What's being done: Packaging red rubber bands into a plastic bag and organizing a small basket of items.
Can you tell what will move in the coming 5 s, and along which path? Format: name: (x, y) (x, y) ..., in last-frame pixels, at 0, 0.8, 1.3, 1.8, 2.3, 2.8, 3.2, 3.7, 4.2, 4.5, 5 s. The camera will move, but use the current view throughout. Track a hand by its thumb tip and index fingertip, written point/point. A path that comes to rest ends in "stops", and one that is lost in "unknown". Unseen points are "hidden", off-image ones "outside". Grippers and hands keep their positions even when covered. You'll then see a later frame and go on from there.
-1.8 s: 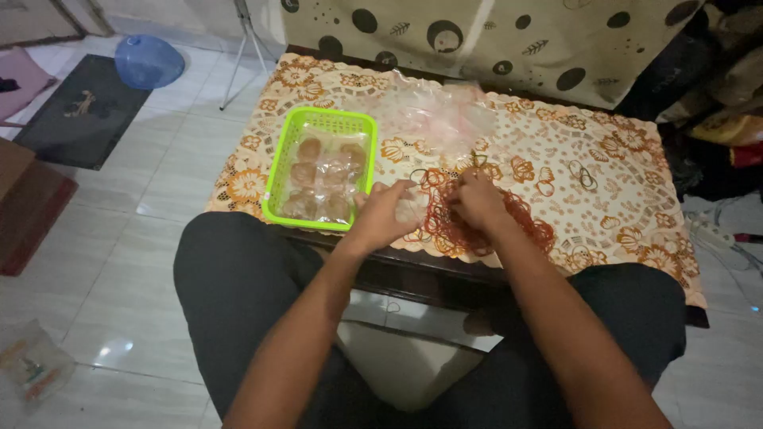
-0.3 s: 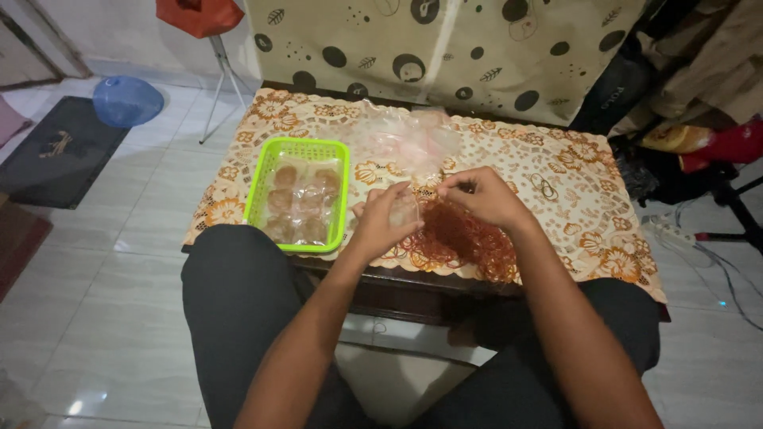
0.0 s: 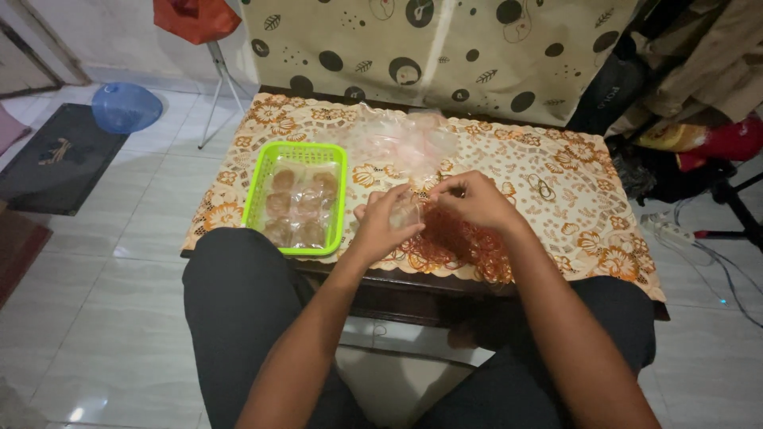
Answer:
small clear plastic bag: (404, 214) (384, 216) (374, 219) (375, 219) (375, 220) (388, 217) (399, 208) (405, 201) (394, 207) (391, 212) (390, 216)
left hand: (421, 231)/(408, 188) (400, 226)/(383, 187) (394, 228)/(375, 189) (394, 228)/(375, 189) (393, 228)/(375, 188) (401, 230)/(386, 188) (418, 220)/(397, 184) (424, 213)/(401, 179) (417, 215)/(390, 183) (413, 224)/(387, 190) (409, 229)/(386, 193)
right hand: (432, 198)/(426, 196) (435, 213)/(435, 209) (439, 213)/(441, 213) (438, 219)/(441, 220) (442, 202)/(444, 206) (445, 188)/(441, 190) (434, 184)/(429, 180) (424, 188)/(418, 184) (443, 184)/(441, 183) (451, 196)/(449, 194) (444, 200)/(451, 201)

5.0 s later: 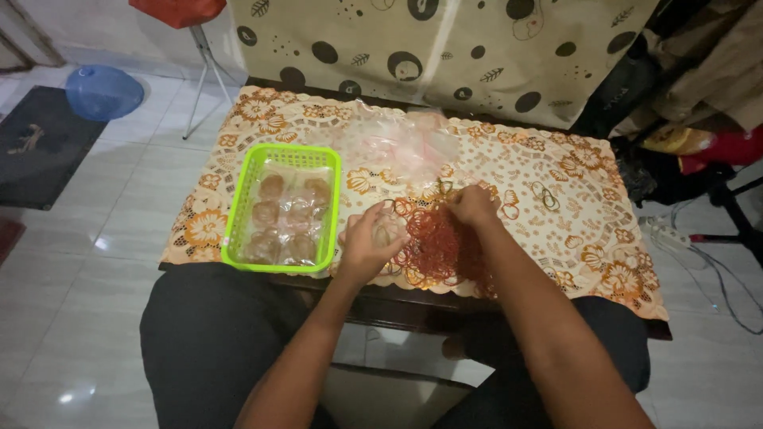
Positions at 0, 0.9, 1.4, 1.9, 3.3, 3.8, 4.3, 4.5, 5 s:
red rubber band: hidden hidden hidden hidden hidden hidden hidden (425, 221) (411, 229)
left hand: (407, 245)/(383, 205) (399, 255)/(388, 214) (404, 261)/(390, 215) (410, 259)/(393, 214) (404, 259)/(389, 216) (394, 256)/(380, 214) (407, 259)/(392, 215) (408, 256)/(392, 212) (417, 256)/(400, 213)
right hand: (444, 208)/(451, 209) (449, 211)/(448, 213) (418, 229)/(419, 226) (414, 220)/(409, 215) (458, 202)/(457, 201) (438, 229)/(433, 227) (437, 220)/(433, 217) (440, 221)/(436, 213) (422, 232)/(416, 225)

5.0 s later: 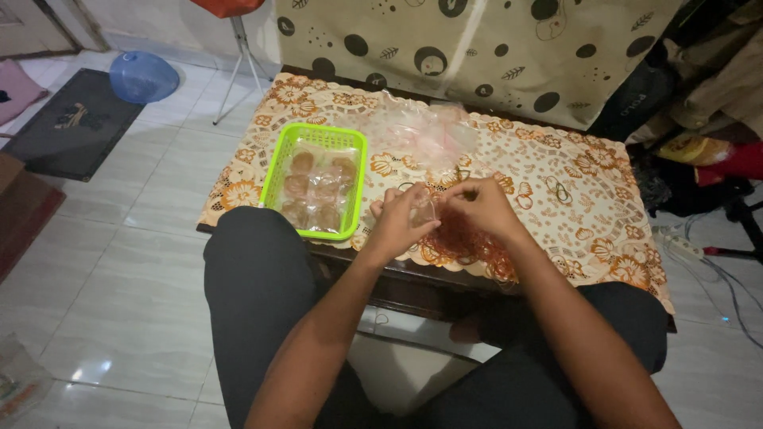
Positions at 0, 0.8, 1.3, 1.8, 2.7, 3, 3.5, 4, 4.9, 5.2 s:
small clear plastic bag: (421, 211) (406, 213) (404, 213) (404, 212) (410, 212) (419, 210) (425, 207) (418, 208) (412, 206) (406, 202)
red rubber band: hidden hidden hidden hidden (445, 188) (442, 188) (444, 185) (434, 190) (420, 196) hidden
left hand: (437, 228)/(424, 188) (421, 228)/(408, 189) (420, 226)/(406, 188) (419, 225)/(405, 187) (425, 225)/(412, 186) (434, 226)/(419, 185) (441, 223)/(426, 185) (433, 222)/(416, 182) (419, 217)/(409, 181) (419, 212)/(397, 178)
right hand: (444, 203)/(439, 197) (444, 219)/(443, 210) (444, 215)/(441, 210) (443, 208)/(445, 207) (455, 192)/(448, 184) (453, 193)/(447, 186) (456, 184)/(452, 178) (446, 190)/(438, 181) (425, 198)/(419, 196) (434, 185)/(432, 184)

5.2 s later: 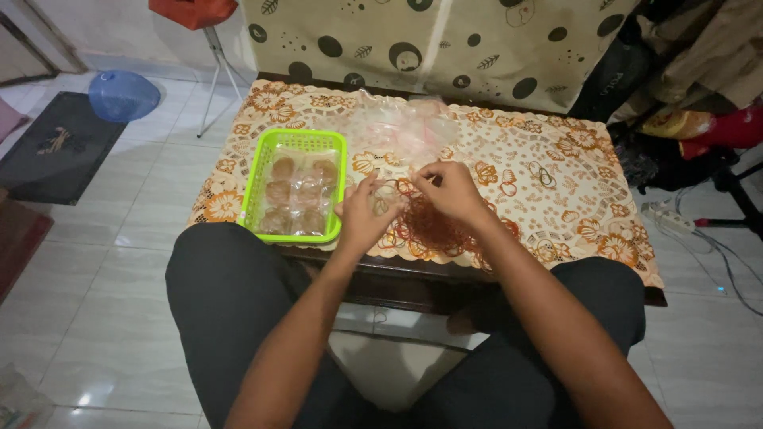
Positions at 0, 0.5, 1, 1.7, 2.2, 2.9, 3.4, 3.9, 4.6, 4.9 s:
small clear plastic bag: (387, 199) (380, 202) (379, 201) (394, 205) (402, 205) (385, 204) (384, 203) (383, 203) (391, 197) (395, 201)
left hand: (401, 208)/(377, 176) (398, 210)/(373, 176) (397, 208)/(372, 176) (408, 219)/(389, 181) (418, 218)/(398, 178) (403, 213)/(378, 178) (402, 213)/(377, 178) (401, 210)/(376, 177) (405, 211)/(386, 173) (411, 214)/(390, 175)
right hand: (414, 180)/(411, 179) (416, 228)/(417, 215) (424, 206)/(423, 207) (424, 185)/(419, 182) (423, 186)/(416, 183) (411, 217)/(408, 214) (392, 238)/(399, 224) (389, 231)/(396, 225) (431, 172)/(423, 167) (427, 179)/(420, 172)

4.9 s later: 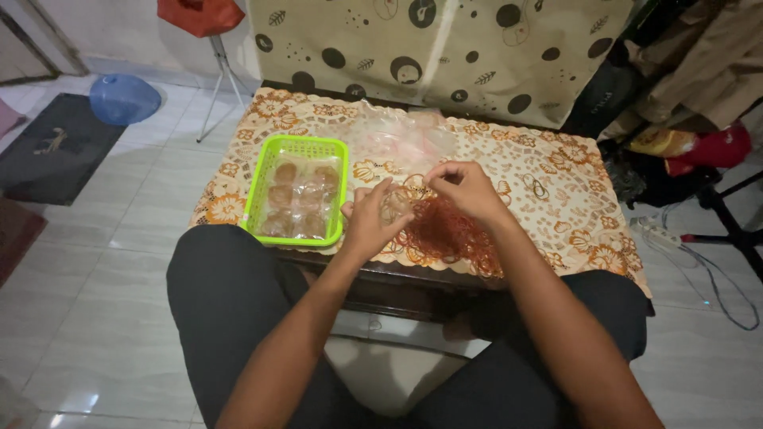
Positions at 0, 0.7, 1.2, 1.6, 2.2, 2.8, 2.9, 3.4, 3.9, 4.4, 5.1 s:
small clear plastic bag: (396, 206) (400, 216) (397, 227) (402, 231) (407, 232) (410, 233) (411, 234) (408, 230) (415, 219) (412, 213) (410, 207)
red rubber band: (416, 186) (417, 202) (415, 217) (417, 221) hidden hidden hidden hidden hidden hidden hidden
left hand: (411, 219)/(391, 181) (414, 231)/(395, 190) (414, 246)/(395, 201) (415, 250)/(397, 205) (416, 253)/(406, 209) (418, 253)/(415, 213) (418, 253)/(416, 213) (423, 242)/(408, 224) (419, 224)/(410, 232) (412, 228)/(415, 202) (387, 207)/(390, 198)
right hand: (428, 184)/(421, 178) (428, 202)/(421, 198) (429, 215)/(421, 209) (427, 220)/(421, 215) (415, 234)/(413, 232) (410, 238)/(412, 228) (412, 239)/(409, 235) (418, 229)/(417, 236) (416, 223)/(422, 226) (416, 232)/(416, 228) (423, 210)/(423, 207)

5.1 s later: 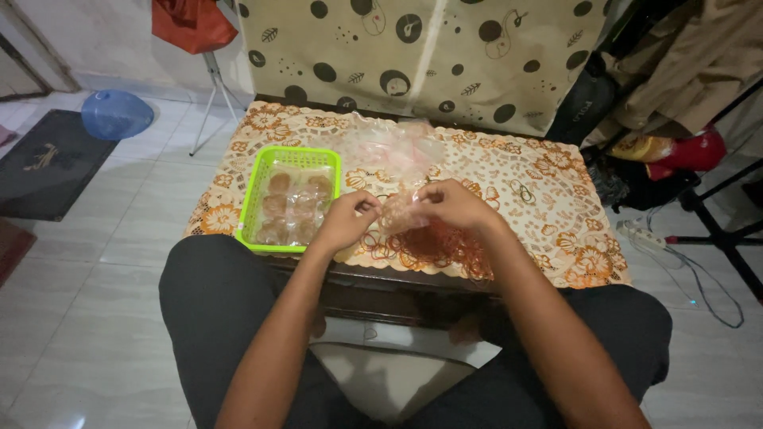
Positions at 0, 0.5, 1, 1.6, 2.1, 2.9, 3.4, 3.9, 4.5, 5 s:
small clear plastic bag: (401, 212) (410, 218) (403, 225) (396, 213) (394, 217) (401, 218) (408, 210) (412, 219) stops
left hand: (379, 213)/(382, 205) (395, 212)/(401, 199) (397, 209)/(402, 205) (384, 196)/(386, 191) (382, 196)/(385, 193) (393, 202)/(392, 193) (399, 198)/(397, 190) (410, 208)/(407, 200) (414, 211)/(413, 205) (414, 216)/(412, 208)
right hand: (414, 214)/(413, 212) (414, 213)/(414, 209) (408, 219)/(407, 212) (410, 207)/(404, 185) (404, 209)/(398, 196) (403, 208)/(397, 206) (414, 201)/(409, 192) (417, 209)/(417, 203) (426, 211)/(425, 206) (421, 215)/(420, 212)

